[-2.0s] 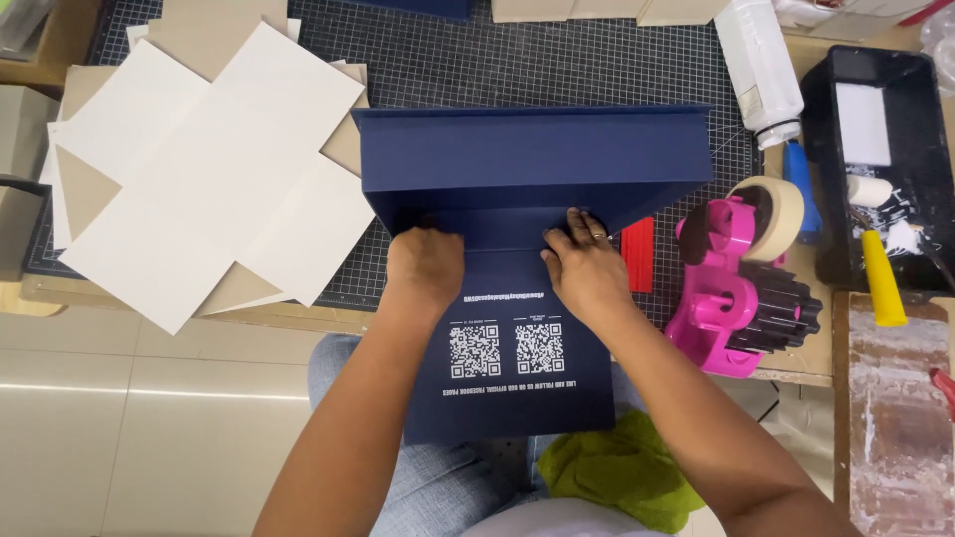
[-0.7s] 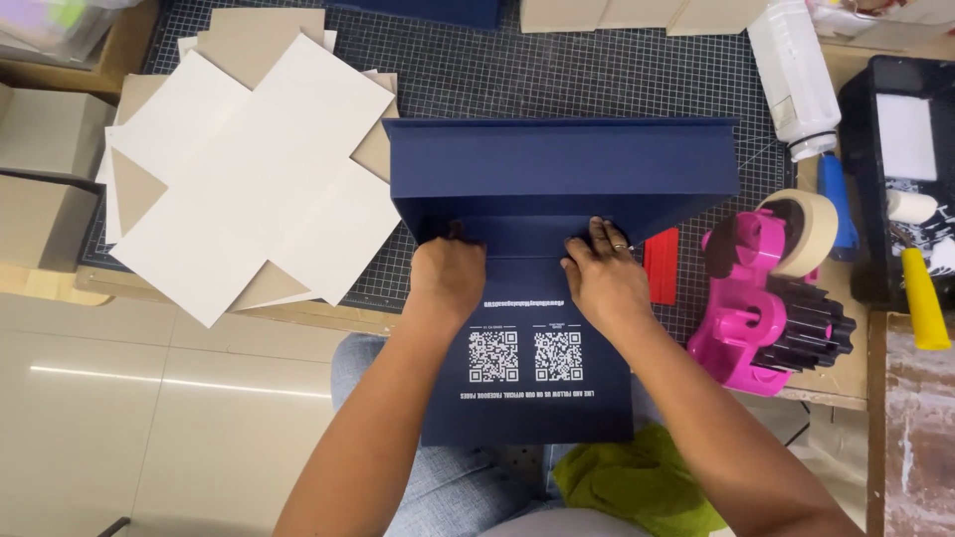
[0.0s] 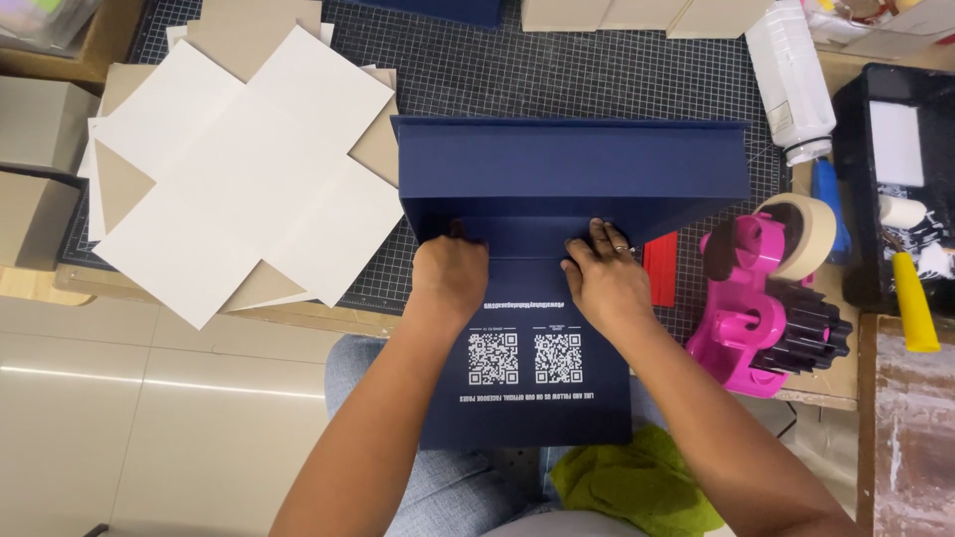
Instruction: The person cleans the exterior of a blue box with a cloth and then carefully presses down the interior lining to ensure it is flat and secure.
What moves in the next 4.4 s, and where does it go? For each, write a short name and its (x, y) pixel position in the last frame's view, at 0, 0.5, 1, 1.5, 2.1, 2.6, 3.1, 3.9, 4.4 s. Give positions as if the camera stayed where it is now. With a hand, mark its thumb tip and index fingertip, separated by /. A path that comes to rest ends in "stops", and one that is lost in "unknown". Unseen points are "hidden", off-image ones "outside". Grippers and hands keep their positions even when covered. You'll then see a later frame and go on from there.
left hand: (457, 261)/(463, 282) (457, 264)/(462, 284) (460, 260)/(465, 287) (463, 269)/(466, 284) (515, 278)/(515, 265) (514, 272)/(514, 266) (505, 275)/(506, 273) (503, 274)/(505, 276) (501, 275)/(498, 262)
right hand: (565, 264)/(569, 245) (565, 266)/(569, 245) (566, 266)/(571, 246) (567, 266)/(571, 245) (567, 265)/(572, 245) (565, 268)/(572, 246) (536, 286)/(534, 263) (541, 283)/(540, 273) (541, 283)/(541, 274)

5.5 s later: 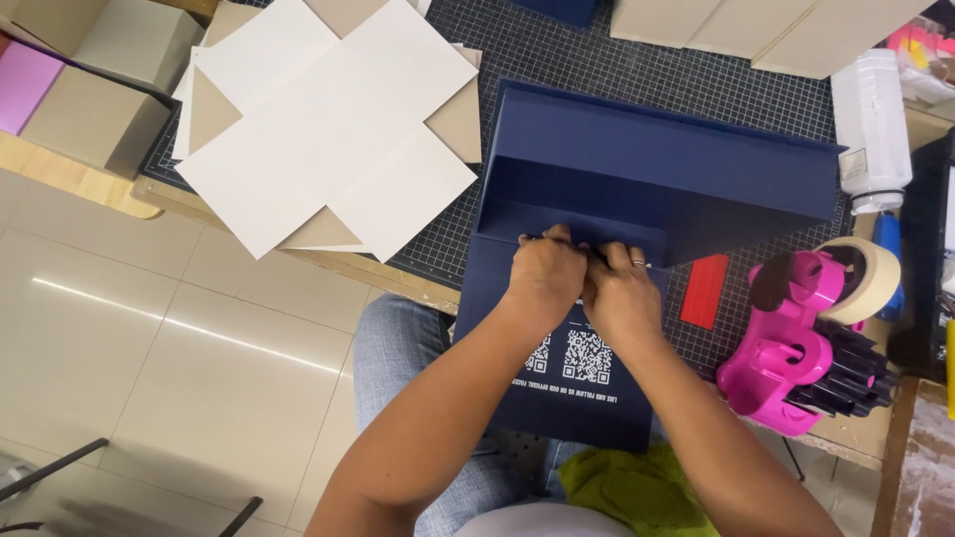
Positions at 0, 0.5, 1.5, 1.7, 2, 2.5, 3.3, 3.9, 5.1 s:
left hand: (571, 250)/(549, 236) (568, 255)/(559, 247) (565, 259)/(548, 240) (561, 260)/(550, 239) (564, 258)/(548, 240) (564, 258)/(562, 249) (563, 259)/(551, 238) (567, 256)/(555, 246) (563, 255)/(563, 251)

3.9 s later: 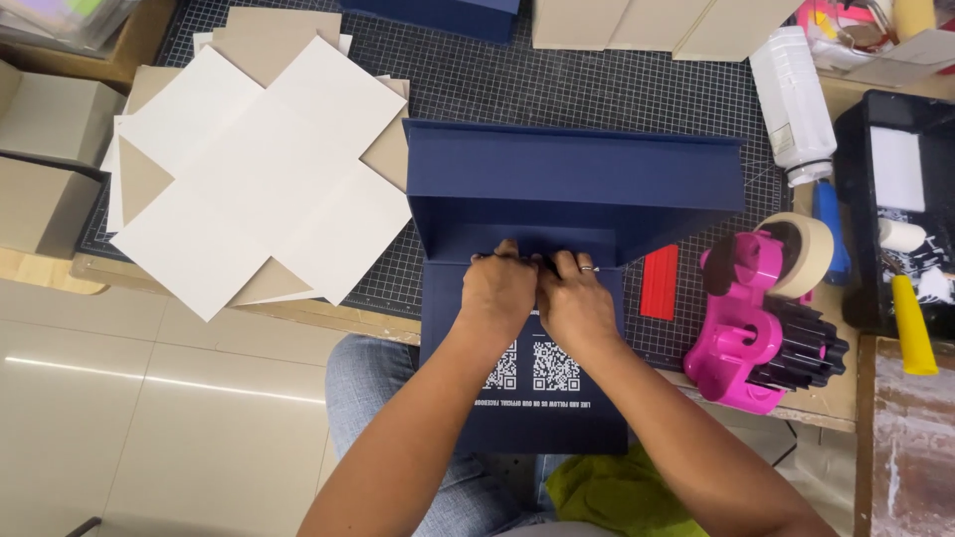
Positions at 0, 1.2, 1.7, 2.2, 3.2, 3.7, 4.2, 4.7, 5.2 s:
left hand: (517, 273)/(505, 265) (512, 274)/(512, 269) (511, 276)/(512, 273) (512, 273)/(508, 268) (518, 268)/(516, 277) (523, 267)/(517, 274) (521, 269)/(513, 271) (516, 271)/(509, 264) (525, 270)/(528, 273)

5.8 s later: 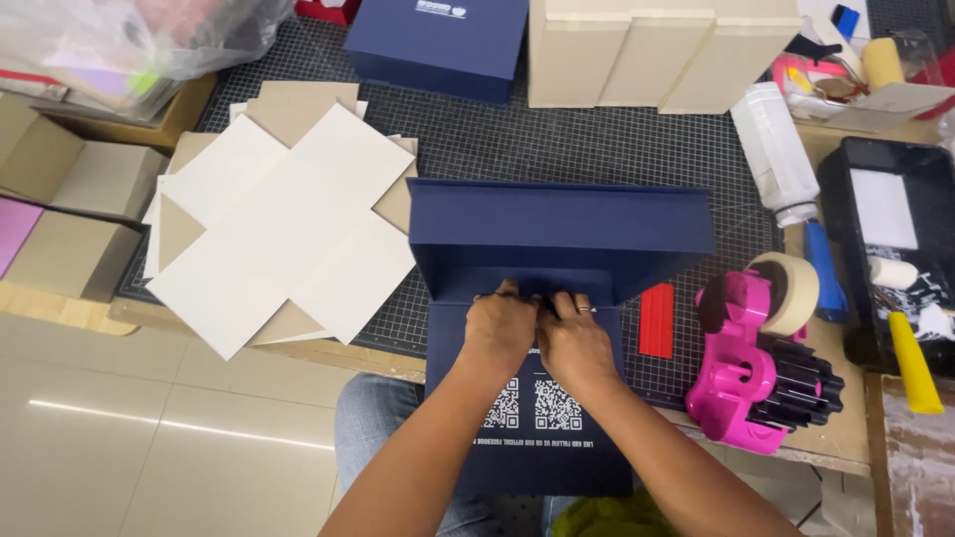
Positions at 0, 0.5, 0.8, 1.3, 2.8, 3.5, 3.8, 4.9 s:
left hand: (521, 309)/(521, 312) (530, 307)/(510, 309) (525, 302)/(502, 294) (519, 310)/(503, 299) (517, 311)/(510, 308) (524, 311)/(517, 308) (531, 306)/(517, 307) (534, 303)/(503, 299)

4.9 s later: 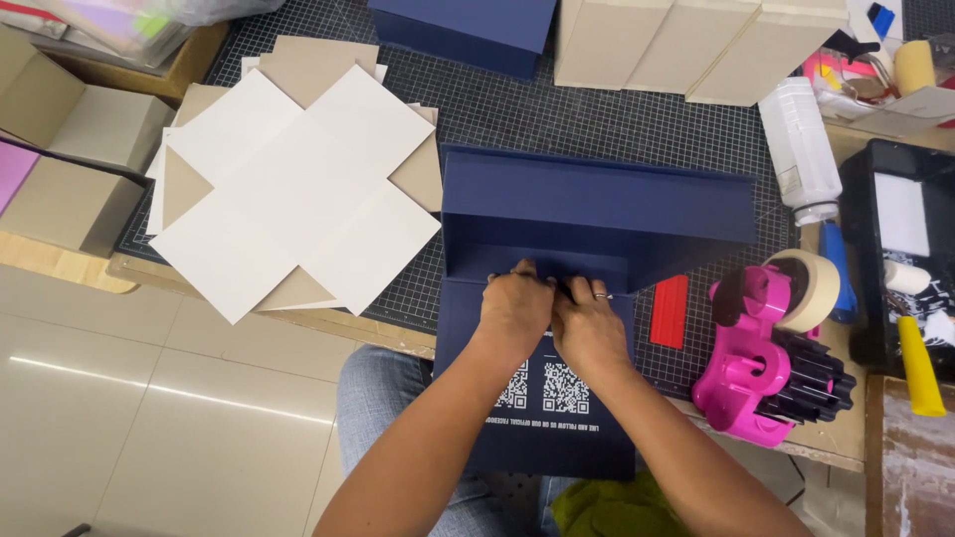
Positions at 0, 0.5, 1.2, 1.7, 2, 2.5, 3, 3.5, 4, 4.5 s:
left hand: (551, 285)/(519, 278) (542, 284)/(514, 275) (540, 288)/(540, 292) (533, 292)/(533, 297) (534, 292)/(523, 290) (540, 290)/(537, 293) (535, 292)/(533, 292) (535, 292)/(530, 290) (533, 294)/(522, 286) (528, 296)/(529, 295)

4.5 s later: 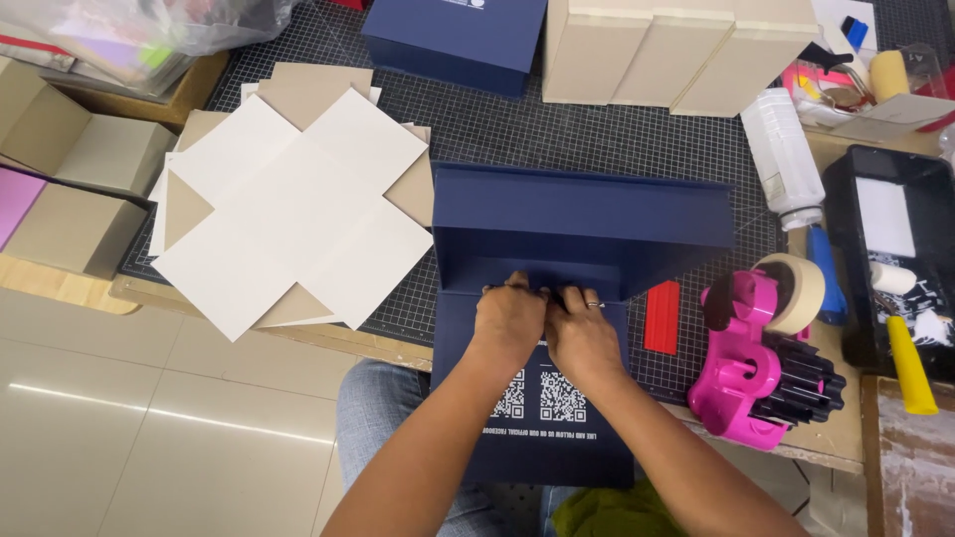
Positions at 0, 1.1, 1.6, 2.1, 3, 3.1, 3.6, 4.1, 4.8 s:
left hand: (522, 307)/(523, 305) (537, 299)/(522, 299) (546, 296)/(524, 301) (535, 301)/(535, 301) stops

